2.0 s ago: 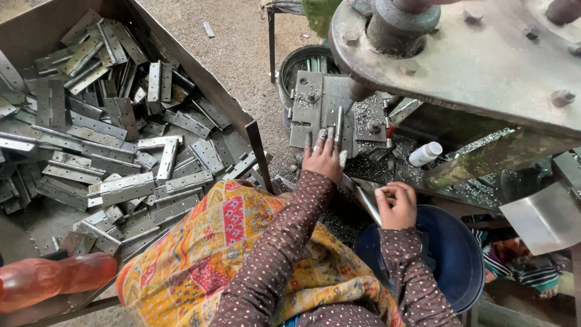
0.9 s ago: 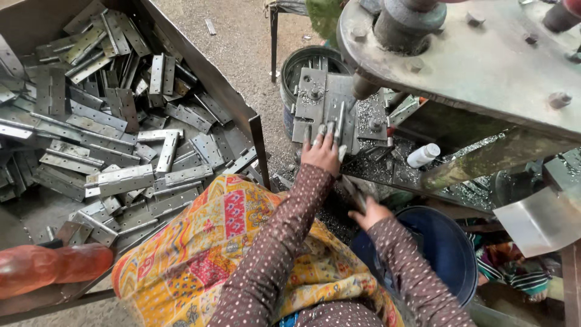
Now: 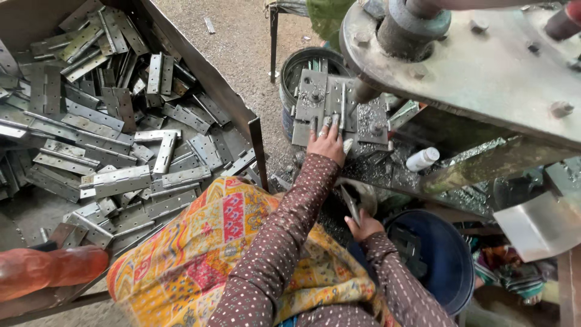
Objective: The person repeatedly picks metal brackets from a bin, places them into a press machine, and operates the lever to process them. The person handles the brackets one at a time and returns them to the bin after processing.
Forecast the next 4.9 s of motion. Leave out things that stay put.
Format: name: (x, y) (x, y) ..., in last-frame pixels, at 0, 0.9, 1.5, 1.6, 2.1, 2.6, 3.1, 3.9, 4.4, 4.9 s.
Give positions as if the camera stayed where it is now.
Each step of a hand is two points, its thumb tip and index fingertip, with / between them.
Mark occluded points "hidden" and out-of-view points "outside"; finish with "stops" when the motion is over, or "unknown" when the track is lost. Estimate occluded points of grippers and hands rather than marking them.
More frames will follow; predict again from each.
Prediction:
steel hinge bracket: (343, 105) (345, 95) (344, 83) stops
steel hinge bracket: hidden hidden hidden hidden (189, 169) (216, 121) (339, 129) (345, 150) (343, 122) (342, 118)
metal press lever handle: (352, 207) (361, 194) (371, 194) (373, 188) (376, 189) (363, 188) (359, 189) (371, 200) (357, 188) (359, 192)
left hand: (343, 140)/(339, 127) (343, 137)/(339, 129) (298, 120)/(299, 108) (256, 111)/(247, 100) (195, 167)/(199, 158) (212, 141)/(212, 128) (329, 171)/(341, 139) (363, 164)/(358, 152) (337, 152)/(333, 141) (340, 145)/(333, 140)
right hand: (346, 216)/(360, 212) (356, 210)/(372, 205) (365, 203)/(380, 194) (368, 200)/(383, 187) (368, 200)/(384, 185) (358, 201)/(372, 188) (353, 202)/(368, 189) (378, 182)/(388, 174) (359, 196)/(378, 185) (352, 209)/(368, 201)

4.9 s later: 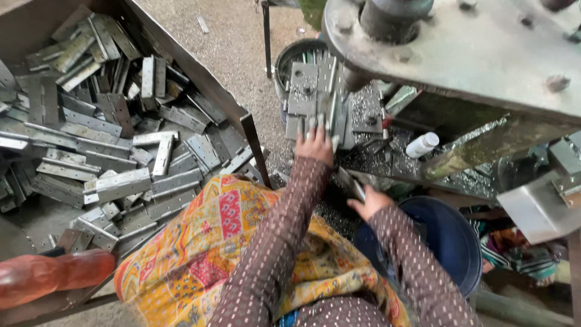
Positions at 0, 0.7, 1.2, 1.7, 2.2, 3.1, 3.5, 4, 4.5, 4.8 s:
steel hinge bracket: (332, 114) (331, 95) (331, 96) (329, 96) (330, 96) (331, 92) (333, 83) (334, 114) (357, 137) (326, 126)
metal press lever handle: (357, 188) (355, 187) (355, 187) (353, 186) (353, 194) (350, 196) (349, 200) (360, 190) (364, 195) (363, 194)
left hand: (332, 142)/(325, 137) (329, 133)/(325, 124) (332, 139)/(329, 128) (330, 136)/(327, 130) (332, 133)/(329, 124) (329, 129)/(330, 121) (327, 116)/(326, 112) (333, 156)/(334, 143) (354, 146)/(346, 141) (330, 134)/(333, 115)
right hand: (351, 205)/(367, 196) (348, 204)/(365, 195) (347, 205)/(365, 197) (348, 205)/(365, 196) (347, 210)/(363, 203) (344, 212)/(358, 207) (345, 212)/(359, 210) (364, 181)/(377, 176) (379, 180)/(388, 176) (378, 181)/(386, 177)

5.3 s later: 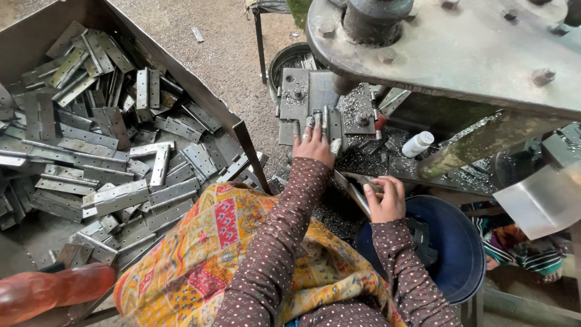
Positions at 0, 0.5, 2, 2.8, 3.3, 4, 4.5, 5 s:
steel hinge bracket: (325, 127) (328, 127) (324, 93) (311, 82) stops
metal press lever handle: (356, 194) (355, 186) (350, 196) (349, 197) (355, 179) (350, 166) (362, 159) (356, 160)
left hand: (332, 144)/(324, 134) (327, 142)/(322, 132) (328, 129)/(324, 119) (327, 140)/(325, 120) (308, 245)/(276, 200) (224, 214)/(206, 195) (164, 201)/(170, 186) (166, 202)/(173, 185)
right hand: (367, 186)/(375, 184) (347, 206)/(366, 188) (345, 210)/(360, 201) (346, 211)/(361, 198) (357, 181)/(364, 178) (363, 169)/(370, 171) (380, 166)/(384, 165) (373, 165)/(378, 165)

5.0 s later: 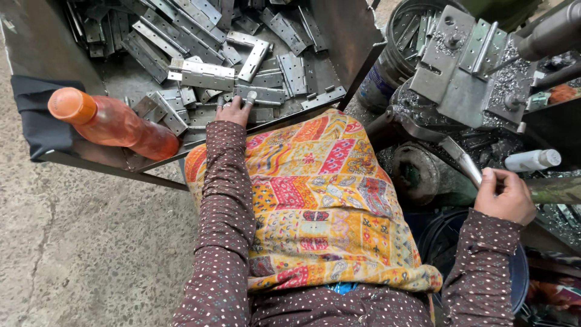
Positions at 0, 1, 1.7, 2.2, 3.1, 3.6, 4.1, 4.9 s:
steel hinge bracket: hidden hidden (259, 113) (264, 111) (249, 123) (220, 114) (222, 116) (229, 116)
metal press lever handle: (468, 165) (473, 170) (470, 169) (471, 165) (460, 166) (459, 162) (460, 161) (482, 175)
left hand: (237, 115)/(250, 102) (240, 118)/(251, 101) (255, 116)/(261, 107) (255, 137)/(258, 111) (230, 137)/(234, 125) (198, 128)/(193, 121) (209, 133)/(196, 126) (213, 134)/(205, 126)
right hand: (487, 179)/(491, 182) (492, 176)/(494, 182) (488, 173)/(491, 180) (489, 172)/(491, 178) (459, 174)/(471, 177) (456, 171)/(472, 178) (458, 170)/(473, 176) (439, 236)/(456, 252)

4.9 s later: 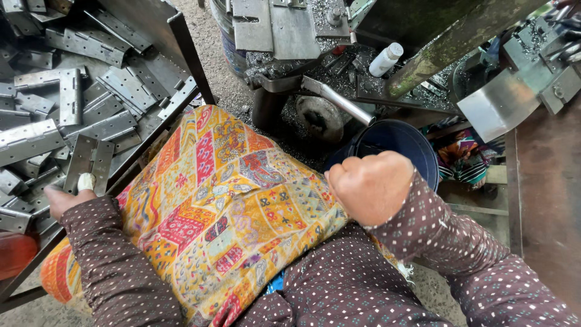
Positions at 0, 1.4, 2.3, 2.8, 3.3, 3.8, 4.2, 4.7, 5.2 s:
steel hinge bracket: (90, 165) (92, 165) (89, 171) (92, 169) (79, 164) (296, 58) (313, 34) (276, 20) (276, 20)
metal press lever handle: (347, 106) (347, 106) (347, 106) (347, 106) (340, 97) (343, 98) (353, 99) (317, 81) (323, 96)
left hand: (83, 195)/(66, 192) (90, 187)/(72, 185) (98, 194)/(76, 196) (93, 187)/(74, 188) (85, 174)/(76, 176) (277, 97)/(275, 88) (301, 80)/(305, 63) (181, 135)/(172, 119) (167, 129)/(163, 120)
right hand: (331, 181)/(349, 186) (366, 201)/(368, 201) (374, 185)/(394, 189) (344, 191)/(372, 195) (338, 104)/(353, 78) (348, 104)/(348, 97) (351, 100)/(352, 97) (338, 84)/(340, 83) (263, 267)/(244, 267)

